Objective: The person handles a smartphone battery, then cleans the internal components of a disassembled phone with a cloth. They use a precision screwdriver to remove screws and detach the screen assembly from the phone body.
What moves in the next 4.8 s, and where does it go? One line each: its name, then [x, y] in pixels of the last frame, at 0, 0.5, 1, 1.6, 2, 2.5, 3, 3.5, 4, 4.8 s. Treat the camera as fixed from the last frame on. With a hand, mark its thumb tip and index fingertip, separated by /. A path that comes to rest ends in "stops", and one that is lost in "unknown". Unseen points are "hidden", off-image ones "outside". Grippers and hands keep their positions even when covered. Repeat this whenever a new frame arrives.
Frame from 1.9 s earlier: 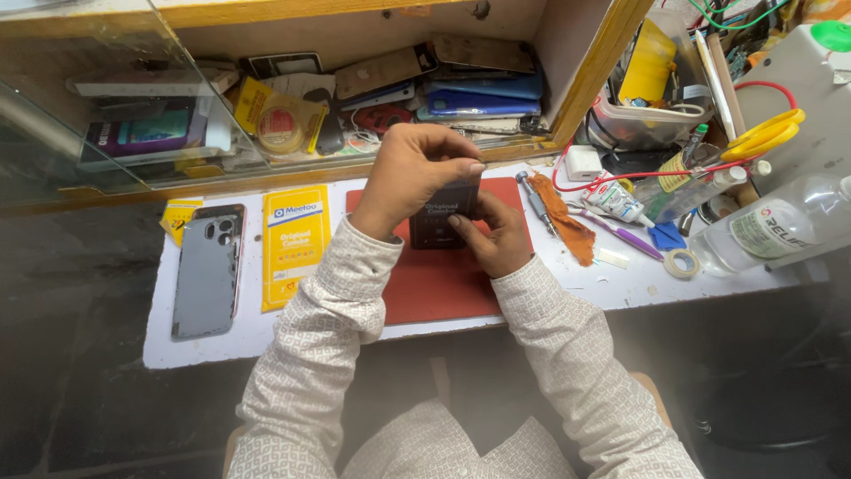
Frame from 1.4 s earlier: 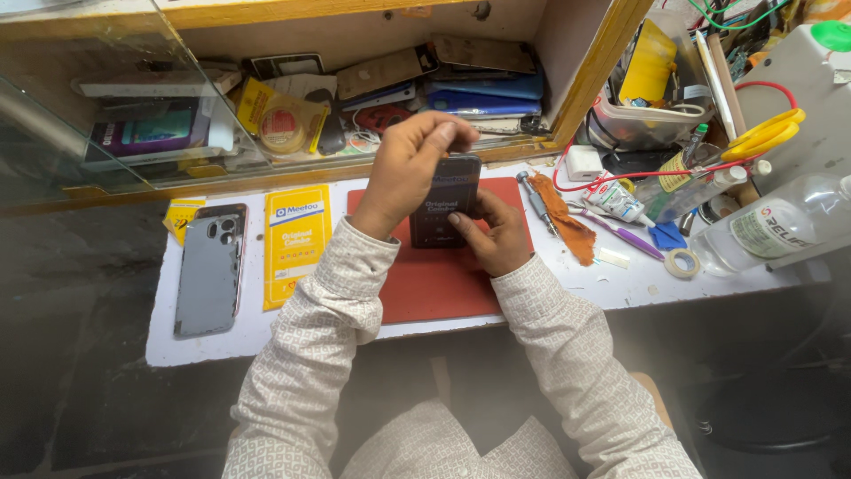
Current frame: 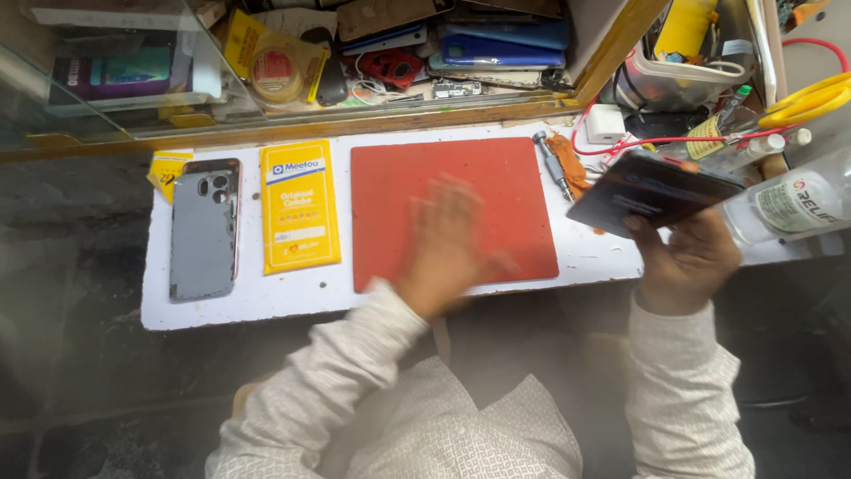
opened smartphone with screen and battery: [654, 194] [744, 246] [729, 240] [572, 181] [462, 201] [453, 211] [454, 213] [458, 200] stops
orange cloth: [569, 165] [569, 165] [569, 165] [569, 165] [569, 165] [569, 165] [569, 165] [569, 165] [564, 160] [502, 203]
left hand: [511, 268]/[470, 196] [467, 181]/[429, 132] [482, 217]/[435, 161] [524, 344]/[519, 262] [459, 324]/[439, 316] [434, 294]/[417, 228] [429, 297]/[418, 229] [390, 270]/[383, 271] [434, 274]/[431, 263] [505, 222]/[505, 225]
right hand: [628, 219]/[670, 181] [690, 253]/[736, 233] [689, 267]/[724, 251] [592, 229]/[598, 212] [506, 254]/[492, 235] [486, 271]/[476, 252] [490, 286]/[474, 258] [569, 216]/[586, 195] [571, 196]/[587, 186] [532, 230]/[521, 228]

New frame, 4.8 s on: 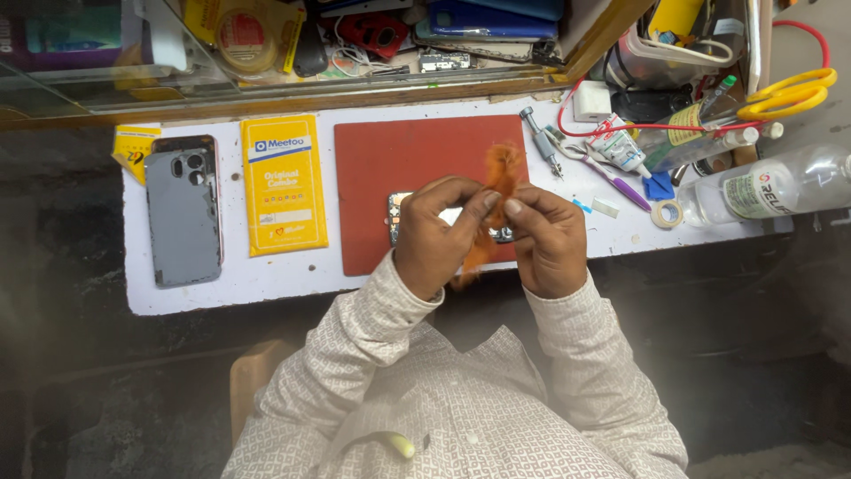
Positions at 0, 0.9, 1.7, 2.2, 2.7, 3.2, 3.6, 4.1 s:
orange cloth: [492, 206] [461, 222] [440, 205] [449, 237] [437, 229] [407, 259] [396, 256] [355, 261]
left hand: [489, 199]/[489, 200] [457, 214]/[456, 202] [441, 212]/[443, 194] [436, 205]/[446, 199] [424, 242]/[426, 226] [418, 258]/[409, 228] [404, 254]/[402, 246] [364, 257]/[361, 248]
right hand: [515, 203]/[505, 201] [496, 231]/[492, 222] [454, 247]/[466, 217] [464, 211]/[461, 197] [455, 240]/[447, 234] [441, 252]/[430, 257] [437, 254]/[430, 247] [547, 158]/[560, 134]

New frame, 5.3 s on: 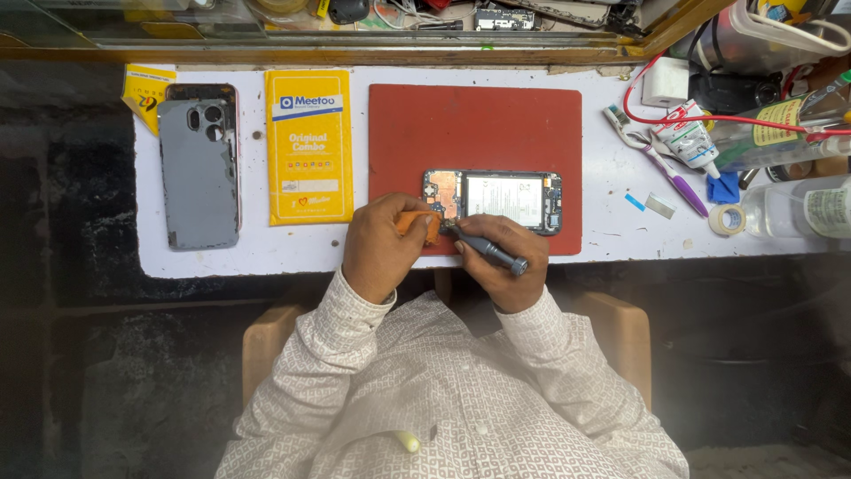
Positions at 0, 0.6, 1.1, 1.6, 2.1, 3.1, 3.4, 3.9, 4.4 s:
orange cloth: [418, 225] [416, 226] [417, 225] [416, 226] [438, 228] [380, 196] [331, 143] stops
grey precision screwdriver: [489, 249] [494, 248] [489, 251] [493, 247] [511, 250] [571, 226] [609, 202] [626, 158] [616, 164]
grey phone back cover: [198, 173] [198, 173] [198, 173] [198, 173] [198, 173] [198, 173] [198, 173] [203, 145] [245, 146]
black phone mid-frame with metallic rim: [201, 92] [201, 92] [201, 92] [201, 92] [201, 92] [201, 92] [201, 92] [207, 91] [266, 135]
left hand: [426, 216]/[423, 210] [425, 216]/[423, 209] [428, 215]/[425, 210] [430, 216]/[426, 209] [449, 218]/[445, 210] [388, 181]/[390, 170] [312, 125]/[278, 97] [257, 173]/[162, 137] [280, 171]/[204, 131]
right hand: [461, 244]/[465, 223] [464, 243]/[467, 224] [461, 244]/[464, 227] [466, 240]/[469, 223] [482, 243]/[488, 226] [554, 215]/[553, 208] [594, 188]/[584, 191] [602, 159]/[632, 148] [606, 160]/[649, 136]

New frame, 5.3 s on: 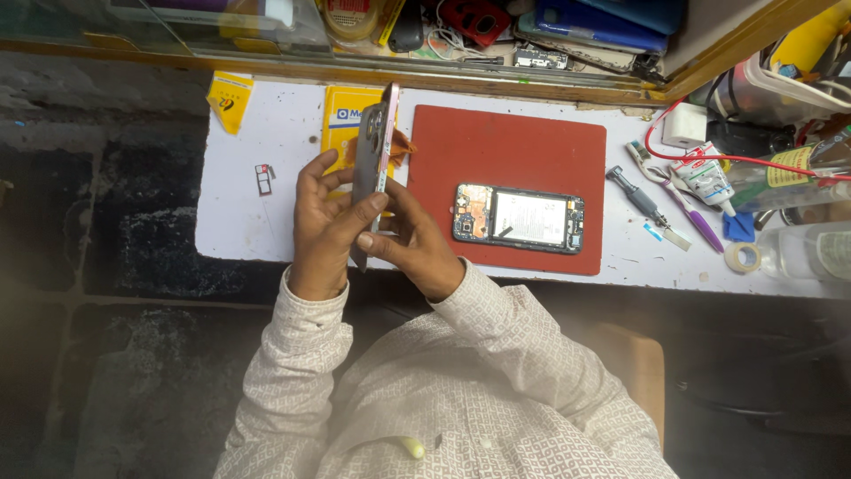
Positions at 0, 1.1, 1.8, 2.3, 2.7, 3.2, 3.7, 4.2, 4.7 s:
opened smartphone with screen and battery: [519, 220] [519, 220] [519, 220] [519, 220] [520, 203] [542, 178] [555, 182] stops
orange cloth: [396, 148] [396, 148] [396, 148] [396, 148] [396, 148] [396, 148] [401, 128] [454, 208] [452, 219]
grey phone back cover: [368, 166] [277, 142] stops
black phone mid-frame with metallic rim: [384, 166] [453, 193] [435, 210] [394, 224] [419, 225] [461, 225] [457, 244] stops
left hand: [375, 200]/[336, 154] [383, 181]/[379, 135] [401, 199]/[385, 137] [366, 186]/[386, 170] [388, 186]/[406, 179] [429, 194]/[411, 156] [372, 132]/[363, 126] [408, 193]/[409, 179] [407, 188]/[406, 185]
right hand: [366, 239]/[376, 178] [540, 215]/[437, 198] [496, 228]/[426, 228] [492, 285]/[491, 244] [506, 238]/[545, 164] [527, 209]/[578, 155] [517, 252]/[529, 221] [439, 220]/[444, 196] [464, 239]/[460, 223]

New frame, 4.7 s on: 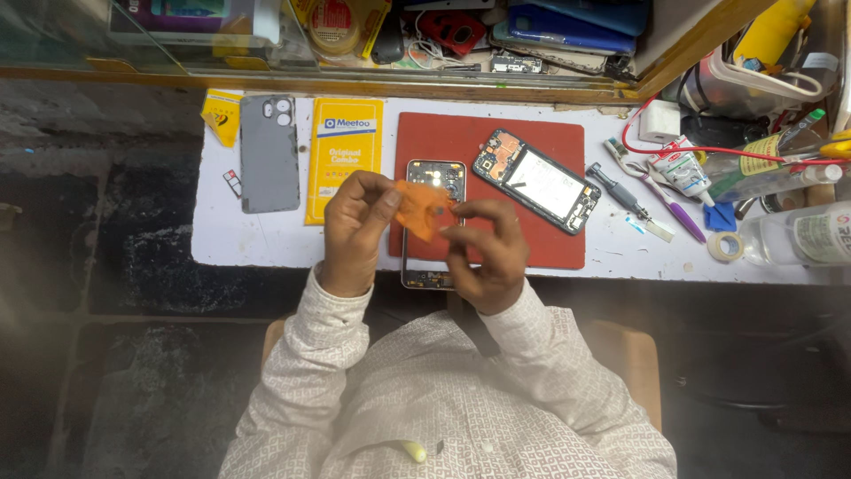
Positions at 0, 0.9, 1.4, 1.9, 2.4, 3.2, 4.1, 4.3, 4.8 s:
orange cloth: [423, 209] [416, 220] [405, 225] [412, 222] [391, 233] [397, 232] [409, 241] [407, 237] [413, 227]
left hand: [396, 194]/[396, 191] [402, 206]/[397, 187] [391, 212]/[386, 171] [391, 219]/[392, 180] [378, 201]/[378, 202] [375, 205]/[382, 174] [392, 204]/[411, 212] [390, 200]/[404, 209] [372, 195]/[394, 189]
right hand: [454, 241]/[449, 225] [465, 188]/[454, 165] [427, 233]/[421, 218] [430, 220]/[440, 171] [419, 267]/[413, 264] [427, 225]/[433, 201] [443, 210]/[451, 197] [450, 208]/[454, 195] [458, 202]/[464, 191]

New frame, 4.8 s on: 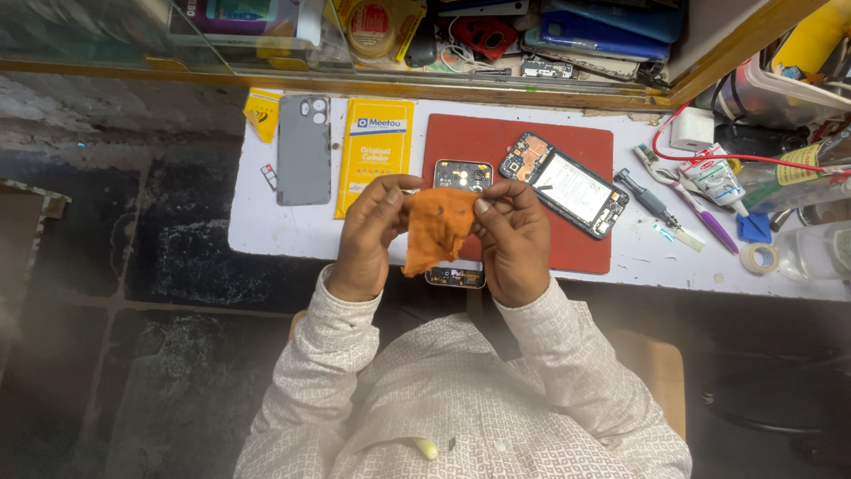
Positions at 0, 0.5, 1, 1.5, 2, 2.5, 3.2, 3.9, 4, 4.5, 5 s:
orange cloth: [437, 226] [445, 213] [446, 212] [442, 213] [448, 211] [452, 223] [463, 223] [463, 230] [466, 232] [474, 233] [467, 214]
left hand: [398, 194]/[420, 189] [422, 230]/[419, 194] [419, 229]/[427, 201] [431, 227]/[428, 195] [436, 219]/[423, 209] [444, 220]/[443, 212] [452, 219]/[454, 211] [443, 205]/[462, 207] [442, 205]/[461, 208] [459, 212]/[463, 211] [452, 210]/[455, 213]
right hand: [482, 205]/[488, 193] [489, 201]/[484, 186] [468, 217]/[481, 176] [444, 238]/[445, 206] [452, 232]/[460, 222] [460, 230]/[467, 223] [465, 230]/[472, 214] [471, 218]/[468, 205] [476, 213]/[468, 208] [481, 208]/[475, 207] [481, 218]/[468, 207]

